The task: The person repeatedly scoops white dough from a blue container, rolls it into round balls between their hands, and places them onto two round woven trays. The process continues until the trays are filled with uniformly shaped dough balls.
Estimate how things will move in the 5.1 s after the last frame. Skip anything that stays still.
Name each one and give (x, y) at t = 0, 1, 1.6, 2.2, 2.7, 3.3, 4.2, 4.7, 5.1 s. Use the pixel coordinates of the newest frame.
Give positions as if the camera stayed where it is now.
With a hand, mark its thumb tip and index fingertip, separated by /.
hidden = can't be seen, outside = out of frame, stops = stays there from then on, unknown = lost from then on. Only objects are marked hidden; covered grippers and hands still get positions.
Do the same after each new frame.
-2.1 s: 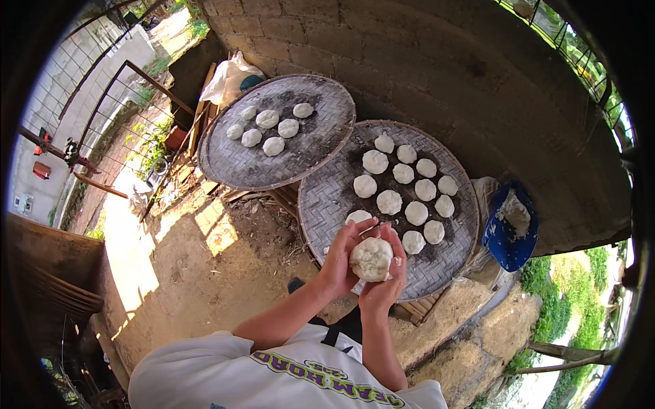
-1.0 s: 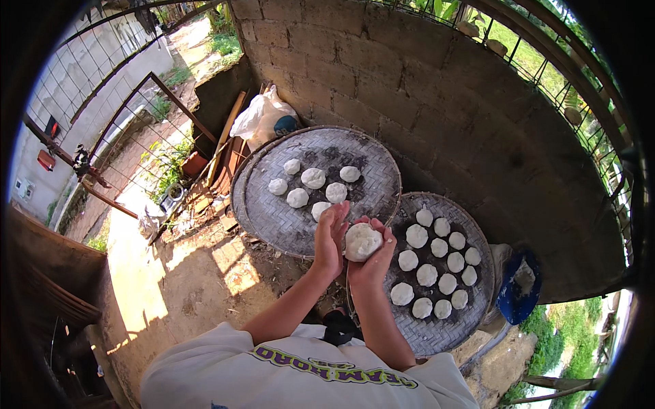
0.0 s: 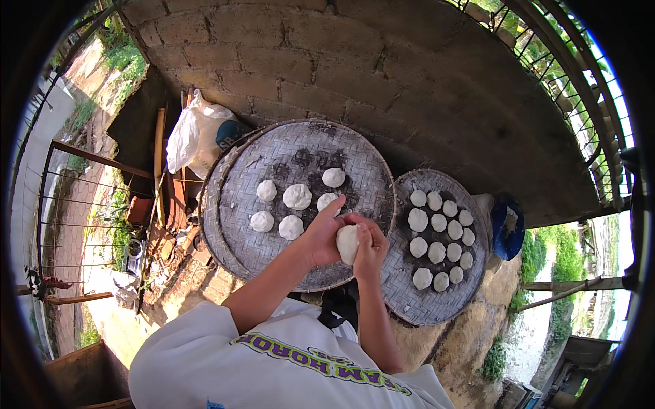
white dough ball: (349, 243) (337, 213) (343, 217) (317, 211) (311, 169) stops
left hand: (339, 198)/(363, 216) (311, 173)/(338, 175) (320, 175)/(339, 175) (309, 200)/(318, 200) (309, 163)/(305, 160) (340, 230)/(344, 220) (430, 276)/(429, 274) (446, 286)/(445, 284) (455, 284)/(453, 283)
right hand: (364, 223)/(356, 212) (373, 207)/(355, 191) (370, 209)/(353, 193) (332, 210)/(334, 201) (325, 170)/(318, 172) (391, 325)/(385, 321) (473, 315)/(470, 312) (495, 211)/(497, 205) (502, 225)/(505, 221)

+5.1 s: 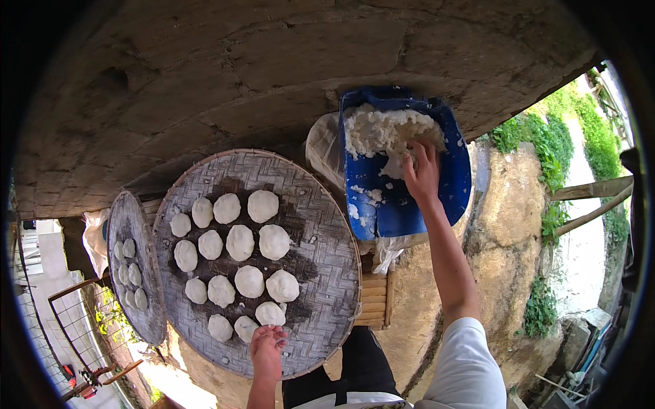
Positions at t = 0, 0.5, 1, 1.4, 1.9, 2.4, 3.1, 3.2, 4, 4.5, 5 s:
white dough ball: (405, 160) (415, 150) (398, 163) (413, 165) (392, 237) (241, 388) outside (159, 398) (112, 341) (95, 327) (119, 262)
left hand: (270, 333)/(270, 328) (333, 259)/(337, 249) (383, 140)/(405, 143) (400, 141)/(398, 137) (378, 179)/(410, 175) (170, 377)/(197, 350) outside/(139, 403) outside/(129, 396) (84, 353)/(87, 336) (74, 319)/(80, 308) (109, 264)/(113, 259)
right hand: (398, 155)/(407, 141) (422, 137)/(415, 136) (428, 151)/(419, 146) (428, 155)/(410, 145) (440, 225)/(422, 194) (226, 408)/(213, 379) outside/(143, 408) (140, 408)/(136, 396) (96, 345)/(94, 338) (76, 331)/(74, 312) (116, 258)/(116, 260)

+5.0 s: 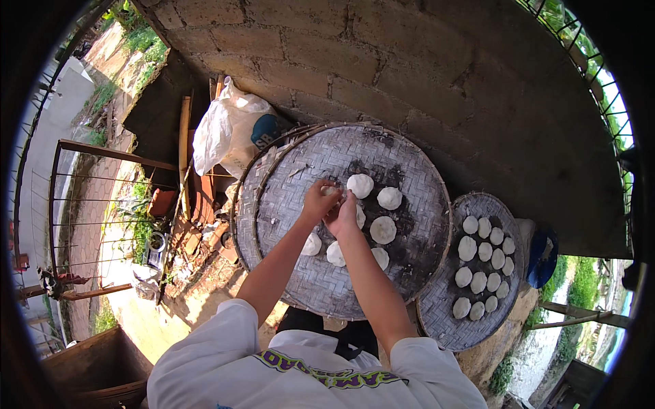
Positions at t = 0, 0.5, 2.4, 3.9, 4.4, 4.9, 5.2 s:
white dough ball: (333, 193) (327, 173) (306, 161) stops
round woven tray with fifteen dough balls: (473, 270) (473, 270) (447, 266) (444, 274) (438, 274) (458, 273) (457, 273)
round woven tray with fewer dough balls: (348, 219) (348, 219) (389, 233) (379, 210) (377, 208) (375, 214) (375, 214)
left hand: (341, 191)/(333, 185) (337, 187)/(339, 169) (417, 276)/(416, 270) (410, 246)/(409, 239) (410, 245)/(407, 237) (395, 288)/(385, 285) (394, 287)/(386, 284)
right hand: (351, 190)/(333, 189) (413, 270)/(395, 263) (503, 323)/(497, 325) (498, 334)/(492, 337) (500, 330)/(493, 333) (495, 331)/(491, 332) (494, 329)/(490, 329)

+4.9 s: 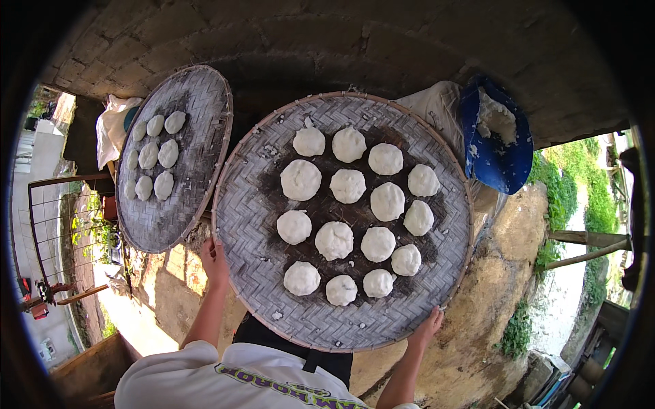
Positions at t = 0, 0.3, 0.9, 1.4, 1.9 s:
left hand: (220, 242)/(215, 239) (220, 240)/(217, 238) (217, 242)/(218, 242) (212, 233)/(214, 227) (210, 229)/(210, 217)
right hand: (438, 308)/(431, 309) (435, 306)/(431, 304) (440, 302)/(437, 300) (455, 295)/(453, 292) (460, 288)/(447, 279)

